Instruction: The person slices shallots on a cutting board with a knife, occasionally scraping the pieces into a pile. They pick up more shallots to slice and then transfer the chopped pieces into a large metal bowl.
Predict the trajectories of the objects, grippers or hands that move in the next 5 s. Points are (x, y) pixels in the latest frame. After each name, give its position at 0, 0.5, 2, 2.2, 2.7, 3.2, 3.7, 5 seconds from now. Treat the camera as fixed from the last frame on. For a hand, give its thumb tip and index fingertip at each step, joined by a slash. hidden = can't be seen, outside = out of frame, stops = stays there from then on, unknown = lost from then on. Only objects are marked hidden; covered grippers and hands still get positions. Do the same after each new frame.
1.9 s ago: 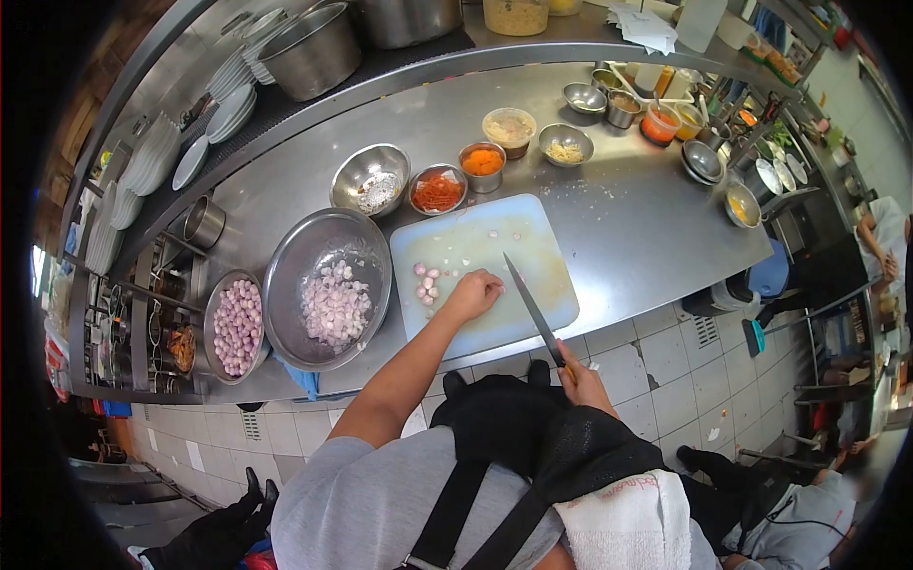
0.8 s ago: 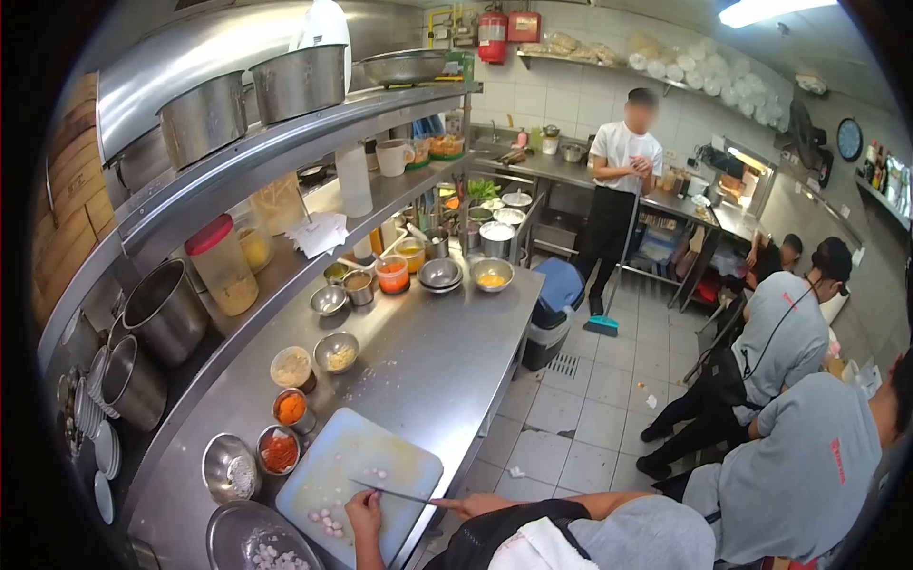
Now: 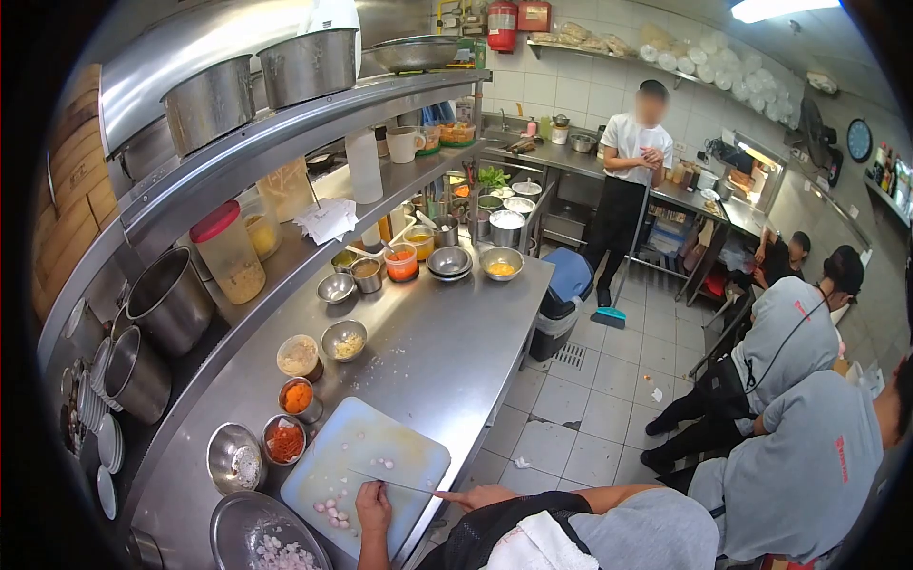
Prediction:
peeled shallot: (331, 503) (331, 503) (331, 503) (331, 503) (331, 503) (331, 503) hidden (382, 495)
left hand: (382, 485)/(382, 482) (381, 485)/(381, 482) (383, 487)/(382, 484) (382, 487)/(381, 485) (377, 488)/(375, 486) (376, 488)/(375, 485) (340, 493)/(337, 488) (379, 494)/(377, 490)

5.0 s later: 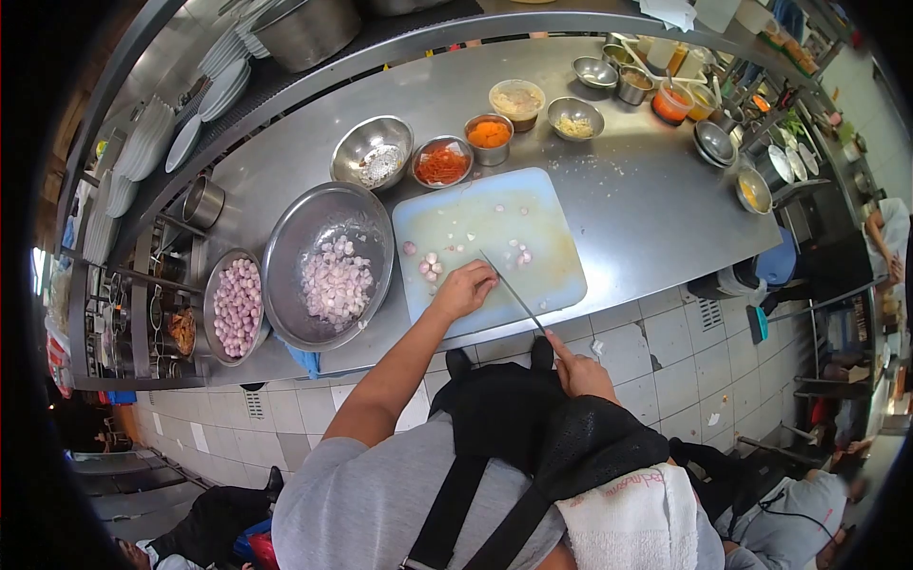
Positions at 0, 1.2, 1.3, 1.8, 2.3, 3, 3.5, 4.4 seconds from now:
right hand: (558, 361)/(552, 327) (555, 353)/(550, 321) (557, 352)/(551, 320) (552, 350)/(545, 317) (551, 346)/(544, 314) (549, 351)/(542, 319) (557, 342)/(553, 311) (553, 352)/(546, 320)

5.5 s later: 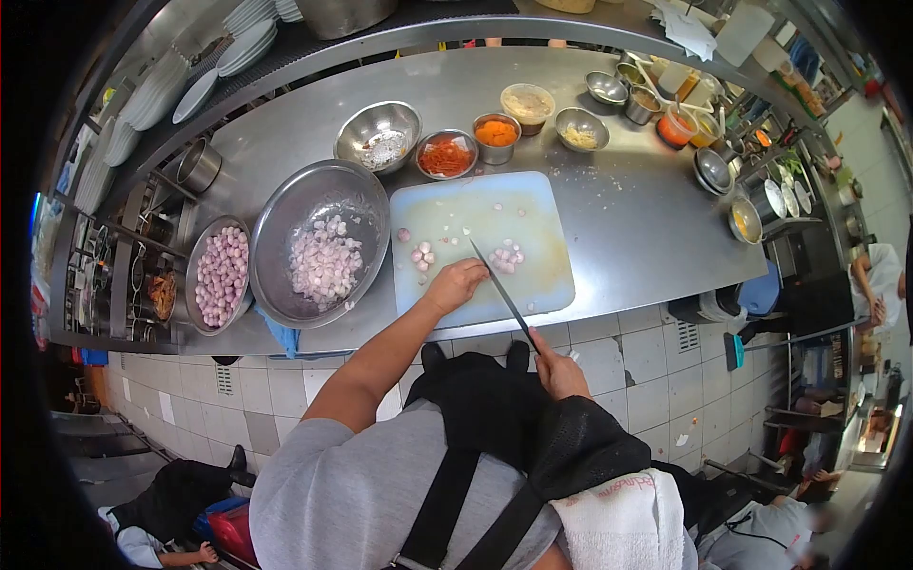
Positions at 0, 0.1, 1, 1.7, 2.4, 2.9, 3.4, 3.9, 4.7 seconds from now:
peeled shallot: (424, 247) (424, 247) hidden (473, 260) (482, 276) stops
left hand: (481, 276)/(486, 272) (482, 276)/(486, 273) (434, 239)/(432, 228) (475, 261)/(478, 244) (479, 282)/(482, 276) (479, 281)/(482, 277) (482, 280)/(486, 270) (479, 280)/(485, 275) (479, 282)/(482, 279)

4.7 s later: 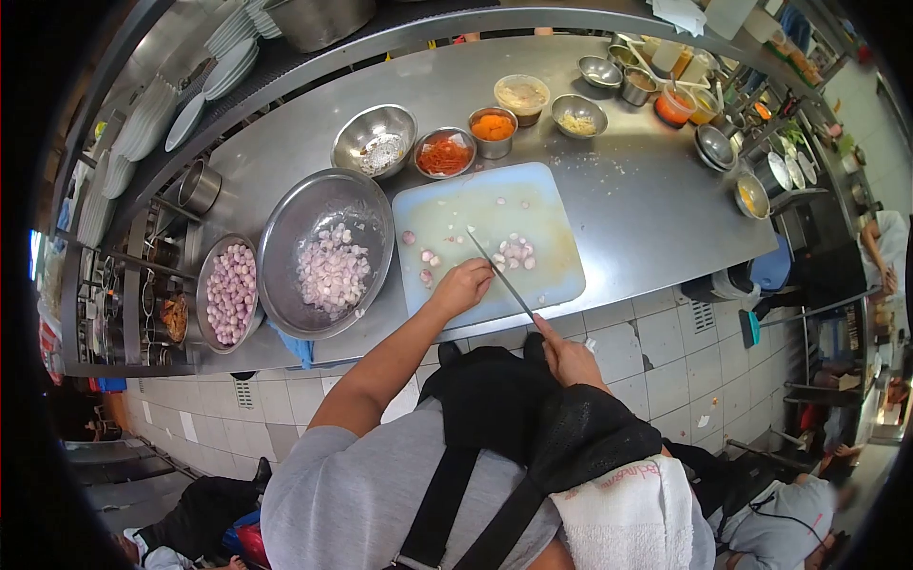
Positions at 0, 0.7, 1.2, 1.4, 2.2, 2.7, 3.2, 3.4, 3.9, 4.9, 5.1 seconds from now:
peeled shallot: (434, 261) (434, 261) (434, 261) (434, 261) (434, 261) (434, 261) (434, 261) (443, 260) (470, 256) (487, 270) (489, 269)
left hand: (487, 279)/(490, 275) (493, 270)/(491, 265) (485, 271)/(488, 266) (488, 273)/(492, 269) (485, 274)/(491, 270) (486, 272)/(491, 269) (483, 274)/(488, 269) (447, 261)/(447, 248) (469, 263)/(468, 249) (485, 266)/(486, 261) (486, 266)/(488, 262)

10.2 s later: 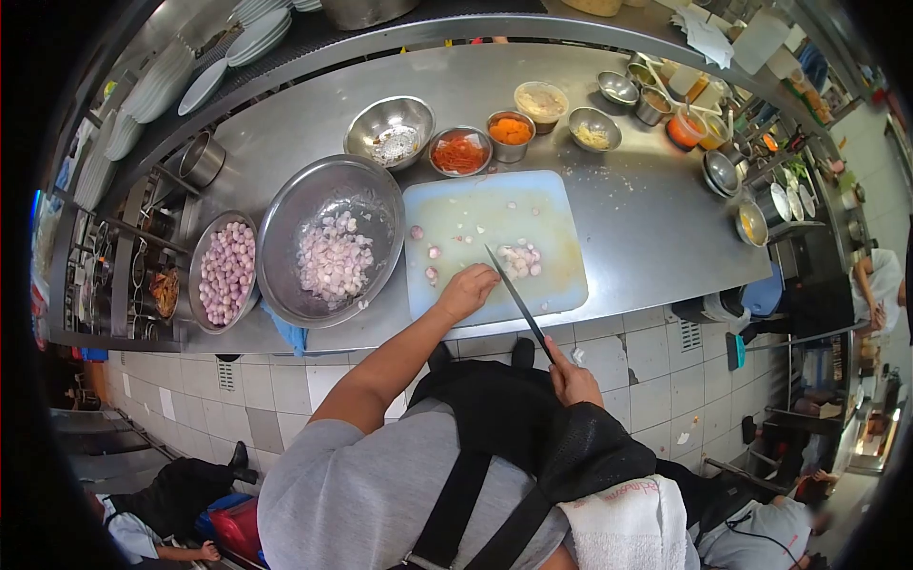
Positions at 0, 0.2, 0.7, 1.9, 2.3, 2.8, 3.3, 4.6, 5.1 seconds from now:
peeled shallot: (434, 252) (434, 252) hidden (493, 277) (493, 278) (497, 275) (501, 274) (497, 278) (492, 277)
left hand: (494, 280)/(497, 277) (494, 279)/(497, 275) (452, 254)/(451, 241) (492, 278)/(495, 273) (491, 277)/(496, 274) (492, 282)/(497, 272) (496, 280)/(501, 277) stops

